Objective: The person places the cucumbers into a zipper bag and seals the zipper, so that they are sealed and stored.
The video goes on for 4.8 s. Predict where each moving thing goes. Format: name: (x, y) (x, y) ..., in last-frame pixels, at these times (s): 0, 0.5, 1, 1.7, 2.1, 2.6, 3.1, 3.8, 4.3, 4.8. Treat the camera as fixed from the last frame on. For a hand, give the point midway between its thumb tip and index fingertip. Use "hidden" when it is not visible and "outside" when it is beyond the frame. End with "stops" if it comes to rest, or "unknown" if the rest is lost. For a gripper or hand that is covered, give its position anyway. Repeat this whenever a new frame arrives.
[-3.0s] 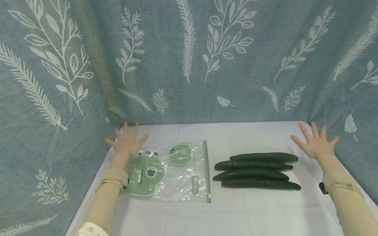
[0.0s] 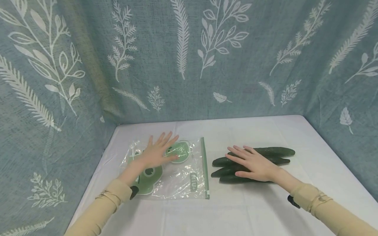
clear zipper bag with green dinosaur print: (165, 170) (165, 170) (165, 170) (165, 170) (165, 170) (165, 163) stops
left hand: (171, 145) (181, 153) (186, 160) (191, 173) (193, 177) (192, 178) (192, 178) (190, 176) stops
right hand: (222, 163) (214, 173) (209, 179) (204, 185) (200, 187) stops

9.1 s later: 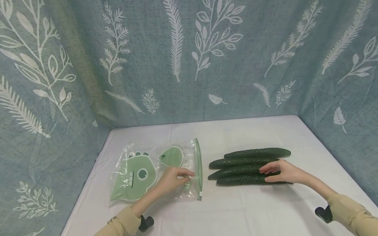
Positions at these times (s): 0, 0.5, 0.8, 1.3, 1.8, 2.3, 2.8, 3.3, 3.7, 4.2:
straight dark green cucumber: (254, 180) (255, 184) (256, 184) (256, 188) (256, 190) (255, 190) (255, 187) (253, 180) (254, 178) (248, 177)
right hand: (253, 173) (251, 176) (250, 178) (254, 183) (255, 186) (255, 185) (255, 182) (257, 176) (257, 174) (251, 173)

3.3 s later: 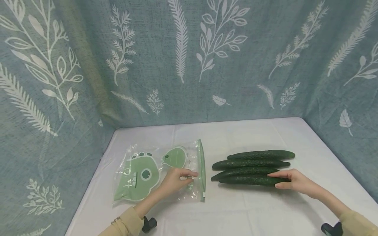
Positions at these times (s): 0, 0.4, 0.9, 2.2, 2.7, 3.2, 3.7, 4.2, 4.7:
straight dark green cucumber: (258, 180) (258, 177) (251, 177) (237, 177) (228, 177) (219, 176) (210, 179) (201, 179) (192, 179)
right hand: (261, 178) (261, 175) (255, 174) (239, 174) (232, 174) (223, 173) (214, 176) (205, 176) (199, 176)

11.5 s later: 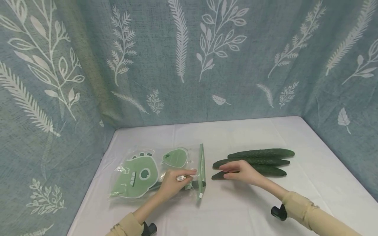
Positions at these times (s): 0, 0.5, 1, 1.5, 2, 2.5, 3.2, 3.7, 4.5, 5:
curved dark green cucumber: (259, 169) (259, 169) (259, 169) (259, 169) (259, 169) (249, 169) (249, 171) (248, 171) (249, 170) (246, 167)
right hand: (213, 170) (219, 169) (229, 166) (242, 164) (251, 163) (252, 167) (253, 170) (253, 169) (254, 168) (253, 166)

